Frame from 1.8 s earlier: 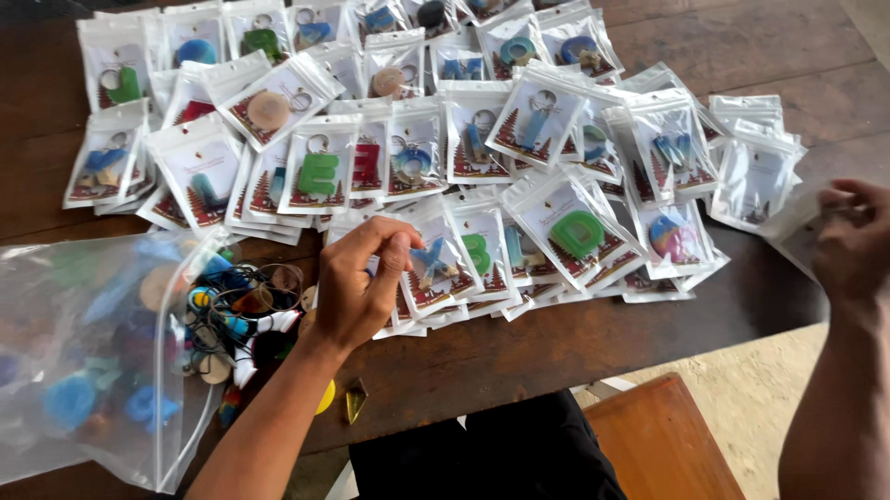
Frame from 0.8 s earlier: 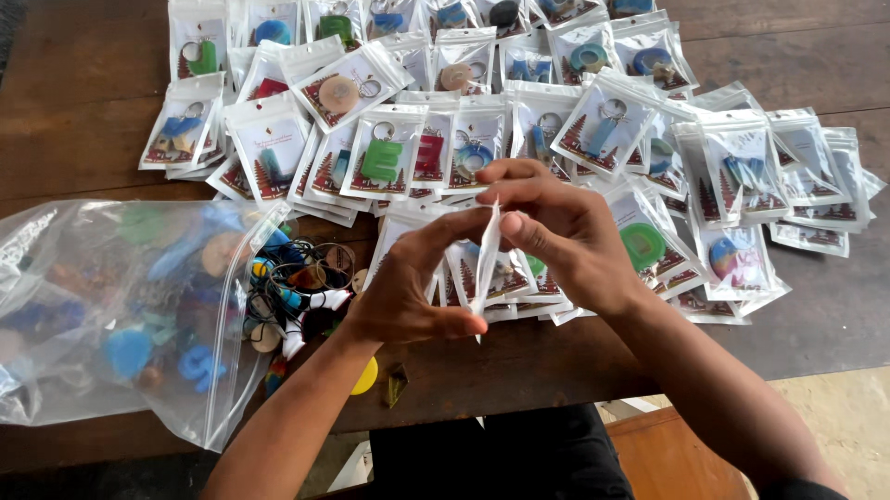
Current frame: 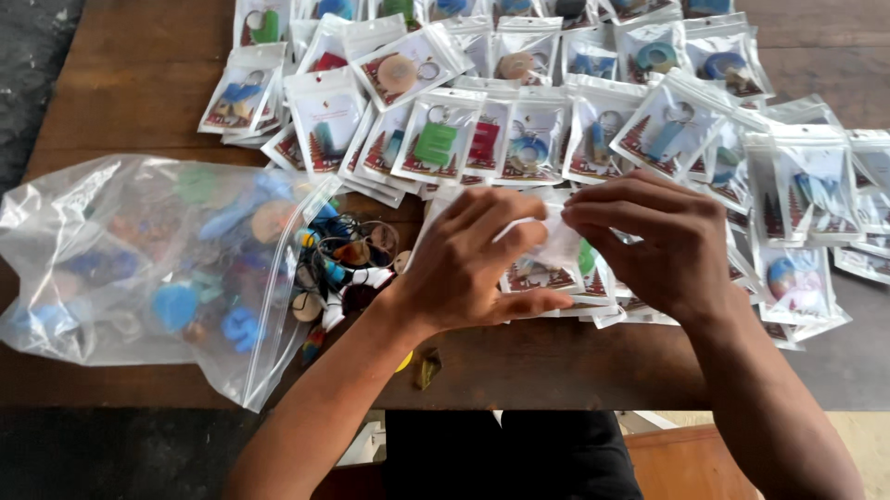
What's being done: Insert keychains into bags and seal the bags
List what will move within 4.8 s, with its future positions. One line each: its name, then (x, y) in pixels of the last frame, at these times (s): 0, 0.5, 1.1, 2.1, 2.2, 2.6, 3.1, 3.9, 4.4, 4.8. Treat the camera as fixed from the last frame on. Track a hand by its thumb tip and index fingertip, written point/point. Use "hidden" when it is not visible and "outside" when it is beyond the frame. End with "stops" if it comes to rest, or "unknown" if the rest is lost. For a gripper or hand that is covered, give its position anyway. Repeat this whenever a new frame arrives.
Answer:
white zip pouch with printed card: (545, 233) (531, 252) (534, 236) (515, 222) (518, 222) (507, 203) (478, 210) (517, 207) (522, 220) (533, 228)
purple and teal letter keychain: hidden hidden hidden hidden hidden (274, 286) (479, 222) (582, 181) (540, 214) (545, 219)
left hand: (568, 302)/(538, 241) (561, 307)/(552, 207) (554, 273)/(546, 196) (545, 265)/(528, 186) (546, 268)/(528, 186) (536, 256)/(514, 171) (532, 227)/(507, 202) (552, 258)/(519, 170) (558, 266)/(529, 179) (564, 275)/(539, 190)
right hand: (563, 220)/(563, 223) (555, 259)/(552, 249) (301, 315)/(302, 318) (198, 278)/(200, 278) (208, 272)/(209, 275) (271, 312)/(257, 291) (508, 234)/(465, 171) (596, 181)/(590, 150) (559, 223)/(561, 194) (565, 224)/(566, 208)

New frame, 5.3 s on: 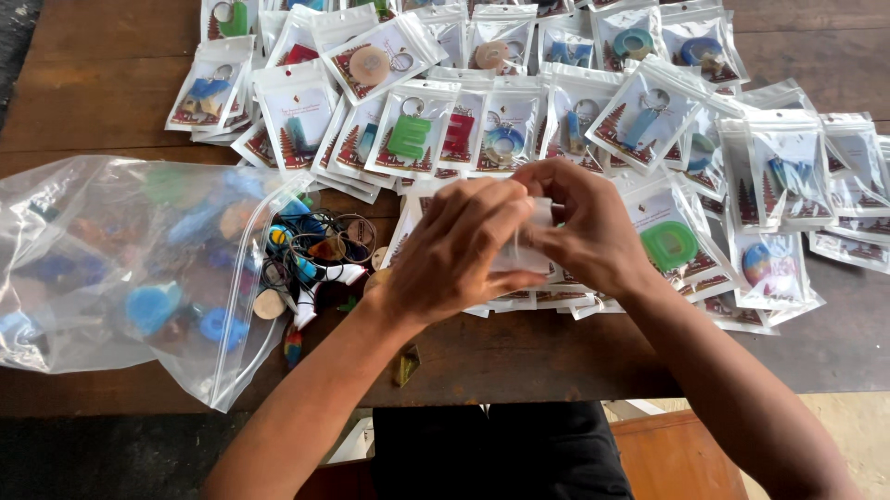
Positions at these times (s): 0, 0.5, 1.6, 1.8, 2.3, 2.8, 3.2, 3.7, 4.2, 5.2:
white zip pouch with printed card: (517, 236) (505, 216) (492, 166) (550, 209) (513, 260) (494, 170) outside (744, 45) stops
white zip pouch with printed card: (855, 160) (855, 160) (855, 160) (855, 160) (855, 160) (855, 160) (855, 160) (855, 160) (879, 169) (462, 222)
purple and teal letter keychain: (506, 213) (498, 216) (471, 173) (537, 237) (516, 277) (499, 196) outside (752, 51) (752, 51) hidden
left hand: (550, 279)/(523, 204) (484, 214)/(459, 144) (479, 210)/(455, 156) (465, 196)/(469, 154) (490, 211)/(469, 244) (413, 163)/(441, 183) (458, 185)/(491, 198) (457, 183)/(489, 196) (463, 183)/(492, 196) (427, 215)/(535, 246)
right hand: (504, 231)/(510, 188) (514, 224)/(514, 214) (531, 184)/(531, 180) (570, 168)/(561, 191) (515, 213)/(538, 232) (529, 224)/(531, 207) (811, 13)/(854, 2) (862, 37)/(867, 42) (863, 196)/outside (487, 209)/(484, 175)

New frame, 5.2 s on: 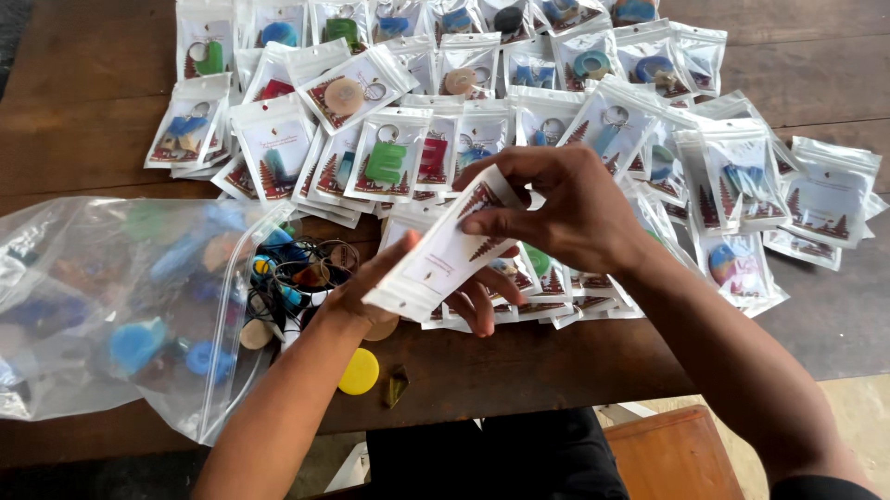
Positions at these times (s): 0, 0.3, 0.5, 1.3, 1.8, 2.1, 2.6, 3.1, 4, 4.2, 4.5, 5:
white zip pouch with printed card: (445, 244) (464, 268) (450, 243) (323, 227) (293, 241) (282, 245) (273, 247) (246, 248) (402, 205) (406, 210) (432, 230) (456, 245)
blue number 5 keychain: (210, 361) (210, 361) (210, 361) (210, 361) (210, 361) (210, 361) (213, 368) (213, 357) (471, 228) (466, 226) (462, 236) (448, 240)
left hand: (411, 239)/(517, 262) (441, 308)/(508, 284) (439, 288)/(497, 227) (410, 237)/(414, 160) (405, 227)/(415, 163) (410, 217)/(418, 161) (422, 224)/(434, 177) (410, 217)/(420, 168) (437, 243)/(443, 159) (448, 251)/(450, 165) (474, 283)/(482, 195) (490, 303)/(507, 250)
right hand: (467, 230)/(463, 198) (464, 245)/(438, 189) (489, 200)/(494, 152) (466, 249)/(475, 241) (446, 245)/(449, 248) (433, 287)/(437, 282) (235, 381)/(194, 358) (219, 380)/(183, 344) (495, 249)/(497, 222) (512, 242)/(509, 221) (503, 255)/(516, 206) (481, 270)/(496, 206)

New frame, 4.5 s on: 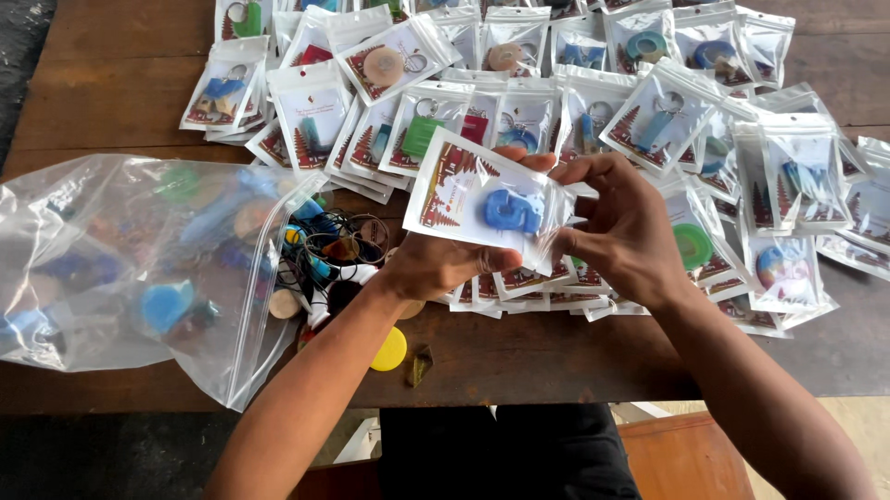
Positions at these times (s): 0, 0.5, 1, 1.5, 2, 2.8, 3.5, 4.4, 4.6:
white zip pouch with printed card: (487, 201) (501, 222) (486, 183) (564, 195) (539, 231) (528, 224) outside (774, 37) (774, 37)
white zip pouch with printed card: (873, 187) (873, 187) (873, 187) (873, 187) (873, 187) (873, 187) (873, 187) outside outside
blue number 5 keychain: (512, 212) (492, 216) (460, 188) (546, 216) (536, 255) (532, 246) outside (772, 42) (772, 42)
left hand: (515, 264)/(530, 172) (530, 286)/(551, 232) (530, 262)/(537, 195) (485, 203)/(508, 171) (515, 214)/(518, 228) (497, 196)/(504, 222) (504, 197)/(520, 215) stops
right hand: (545, 237)/(563, 187) (523, 251)/(541, 186) (575, 195)/(543, 176) (629, 165)/(612, 163) (541, 203)/(542, 211) (559, 199)/(553, 230) outside (845, 187)/outside (880, 184)/outside

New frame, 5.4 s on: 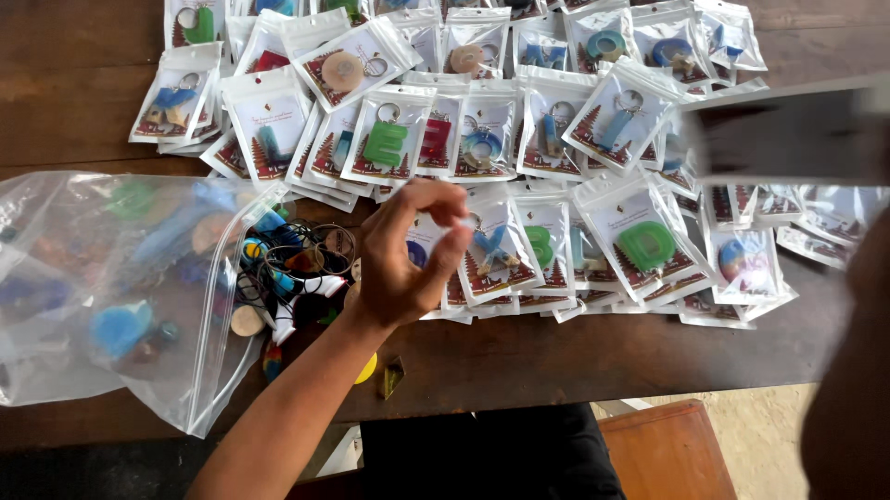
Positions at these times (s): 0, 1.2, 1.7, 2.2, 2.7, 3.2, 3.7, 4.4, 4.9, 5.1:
white zip pouch with printed card: (786, 135) (494, 210) (496, 220) (480, 226) (444, 216) (443, 217) (437, 217) stops
left hand: (461, 232)/(465, 212) (515, 251)/(490, 174) (508, 246)/(501, 191) (521, 243)/(513, 187) (506, 229)/(493, 176) (500, 233)/(494, 181) (506, 235)/(494, 180) (504, 233)/(489, 172) stops
right hand: outside/(882, 140) (522, 207)/(523, 195) (494, 232)/(504, 192) (526, 200)/(508, 168) (252, 293)/(253, 222) (152, 336)/(102, 307) (215, 297)/(229, 272) (284, 263)/(275, 246) (300, 317)/(297, 282) (310, 293)/(293, 277)

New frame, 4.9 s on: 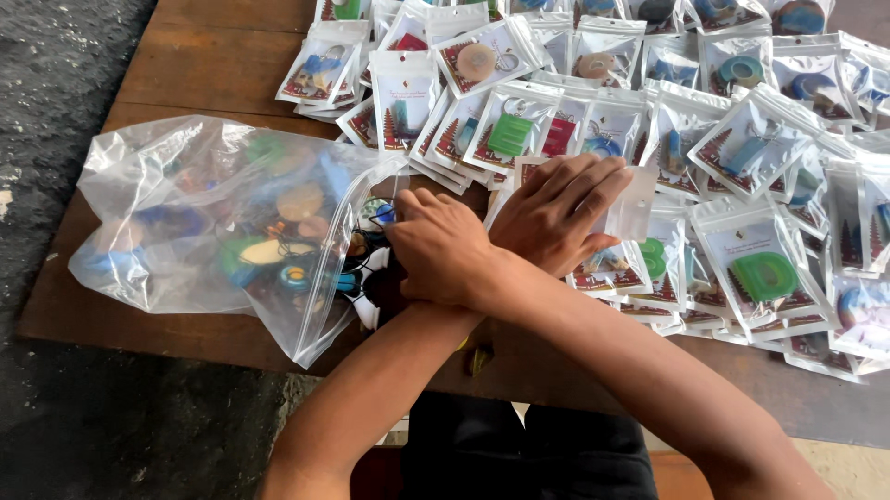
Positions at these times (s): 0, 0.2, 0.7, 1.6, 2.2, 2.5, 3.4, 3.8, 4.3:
white zip pouch with printed card: (617, 201) (619, 203) (615, 196) (609, 184) (605, 197) (611, 215) (621, 216) (645, 222) (627, 204)
red letter O keychain: hidden hidden (530, 222) (678, 188) (611, 207) (615, 224) (613, 216) (632, 225) (612, 206)
left hand: (627, 234)/(629, 174) (630, 238)/(630, 176) (599, 235)/(604, 177) (625, 221)/(614, 151) (625, 240)/(622, 170) (622, 257)/(639, 191) (565, 201)/(566, 217) (608, 200)/(609, 224) (613, 205)/(613, 197)
right hand: (407, 285)/(408, 252) (423, 264)/(411, 247) (541, 202)/(536, 194) (694, 193)/(690, 202) (655, 224)/(645, 211) (641, 234)/(656, 175) (643, 239)/(636, 227) (664, 239)/(645, 221) (684, 224)/(680, 220)

